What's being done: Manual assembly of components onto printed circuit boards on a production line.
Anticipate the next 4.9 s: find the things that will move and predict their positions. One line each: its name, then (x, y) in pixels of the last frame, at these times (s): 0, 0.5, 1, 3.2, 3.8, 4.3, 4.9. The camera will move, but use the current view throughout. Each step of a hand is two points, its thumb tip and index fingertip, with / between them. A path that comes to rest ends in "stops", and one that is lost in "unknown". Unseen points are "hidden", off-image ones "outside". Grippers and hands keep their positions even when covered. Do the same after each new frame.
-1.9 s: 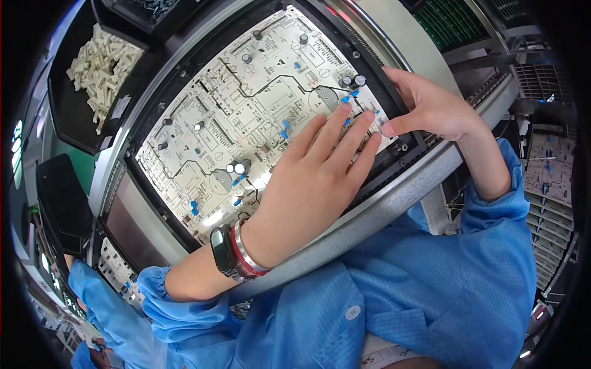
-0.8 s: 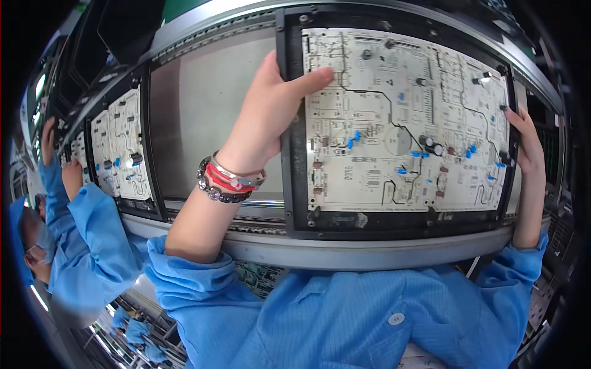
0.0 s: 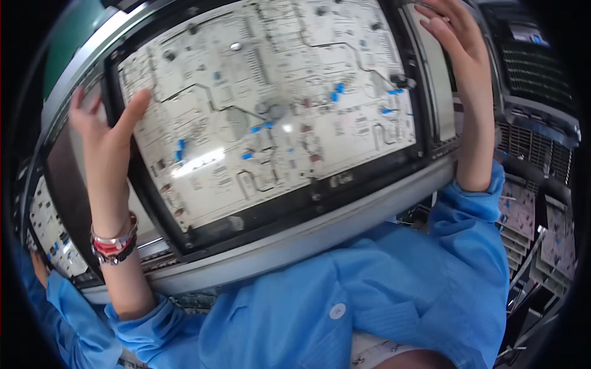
white circuit board in black carrier: (272, 111) (330, 85) stops
white plastic connector: hidden hidden hidden hidden (198, 60) (215, 67) hidden
small dark capacitor: hidden hidden hidden hidden (319, 117) (306, 132) hidden
left hand: (138, 91)/(90, 87) (85, 130)/(70, 97) (209, 149)/(135, 81) outside (167, 64)/(199, 23) (162, 91)/(200, 57) (186, 91)/(216, 63)
right hand: (436, 20)/outside (410, 153)/(404, 147) (454, 52)/(432, 33) unknown

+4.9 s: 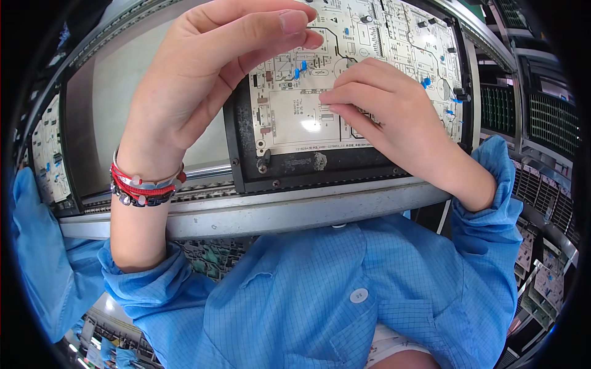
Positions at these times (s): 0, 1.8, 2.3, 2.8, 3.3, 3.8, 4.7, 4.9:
left hand: (251, 16)/(279, 11) (365, 49)/(386, 24) (361, 49)/(390, 24) (364, 48)/(393, 30) outside outside unknown

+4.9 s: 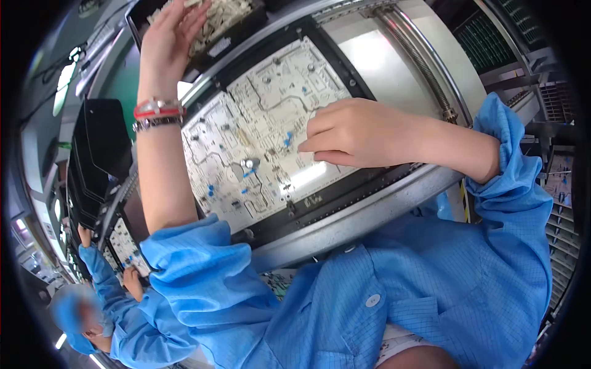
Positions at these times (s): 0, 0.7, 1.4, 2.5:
white plastic connector: hidden (202, 12) (197, 18) (253, 32)
left hand: (171, 5)/outside (193, 3)/(199, 2) (195, 12)/(200, 5) (240, 13)/(256, 16)
right hand: (322, 154)/(309, 146) (332, 91)/(325, 89) (343, 88)/(336, 86) (352, 69)/(343, 68)

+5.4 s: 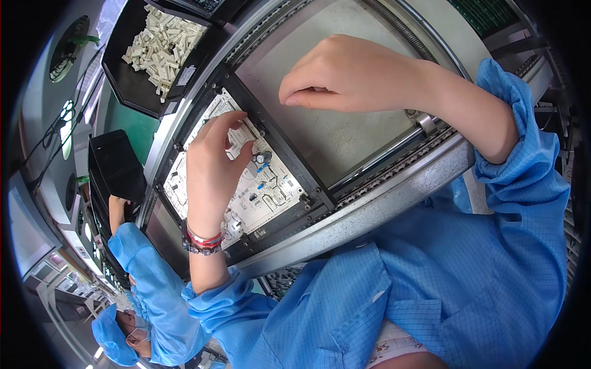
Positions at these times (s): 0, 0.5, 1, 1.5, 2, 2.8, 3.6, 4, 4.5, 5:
black carrier with cutouts: hidden hidden hidden (302, 284) (298, 303) outside (415, 56) (400, 42) (422, 35) (447, 39)
left hand: (247, 145)/(243, 117) (248, 144)/(247, 118) (239, 166)/(234, 149) (267, 274)/(263, 276) (269, 283)/(267, 287) (294, 347)/(285, 367) (332, 151)/(325, 116) (332, 109)/(324, 88) (328, 126)/(307, 94) (342, 122)/(325, 74)
right hand: (297, 103)/(294, 99) (301, 102)/(298, 98) (334, 69)/(327, 72) (339, 55)/(332, 57) (340, 53)/(334, 56) (387, 242)/(333, 192) outside/(482, 3) outside unknown

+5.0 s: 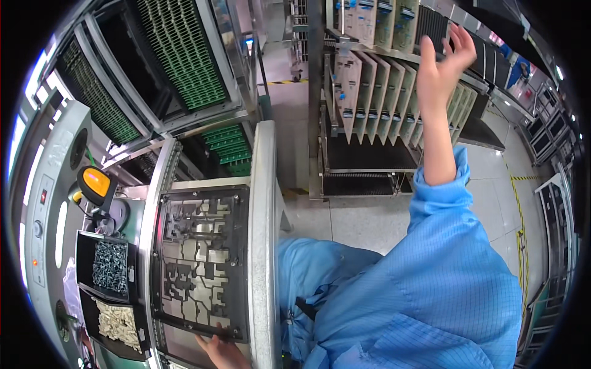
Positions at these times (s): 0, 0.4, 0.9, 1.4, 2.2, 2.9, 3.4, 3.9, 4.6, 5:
black carrier with cutouts: (201, 260) (198, 262) (200, 267) (198, 270) (192, 279) stops
white circuit board: (406, 23) (404, 10) (458, 21) (376, 47) (216, 240) (214, 242) (218, 255) (197, 259) stops
left hand: (215, 335)/(196, 319) (214, 335)/(196, 324) (217, 338)/(198, 326) (224, 340)/(200, 331) (218, 344)/(189, 336) (215, 339)/(179, 336) (213, 336)/(177, 328) (246, 340)/(232, 324) (235, 324)/(232, 321) (226, 314)/(224, 312)
right hand: (422, 37)/(455, 28) (402, 13)/outside (461, 37)/(488, 31) (471, 91)/(479, 82) (213, 193)/(198, 173) (206, 194)/(191, 177) (211, 207)/(197, 197) (246, 259)/(229, 264) (237, 242)/(228, 249) (229, 238)/(221, 245)

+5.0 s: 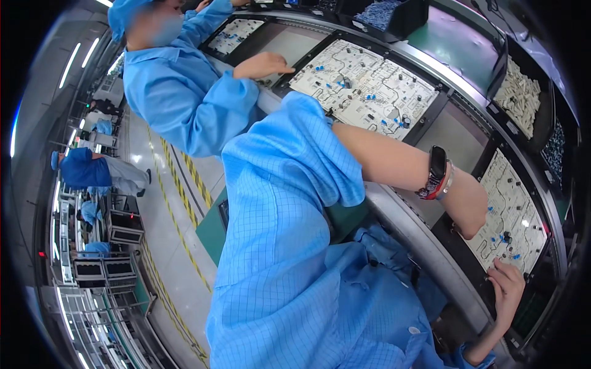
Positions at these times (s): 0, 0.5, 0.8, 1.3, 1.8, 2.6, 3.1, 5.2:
left hand: (457, 222)/(459, 219) (497, 195)/(504, 191) (492, 154)/(505, 150) (491, 154)/(506, 148) (492, 162)/(498, 156) (489, 164)/(495, 157) (491, 166)/(496, 160) (524, 188)/(534, 191)
right hand: (492, 281)/(495, 269) (498, 298)/(509, 281) (496, 301)/(508, 285) (500, 300)/(506, 291) (529, 278)/(531, 265) (538, 211)/(540, 211) (540, 231)/(541, 235) (482, 239)/(482, 233)

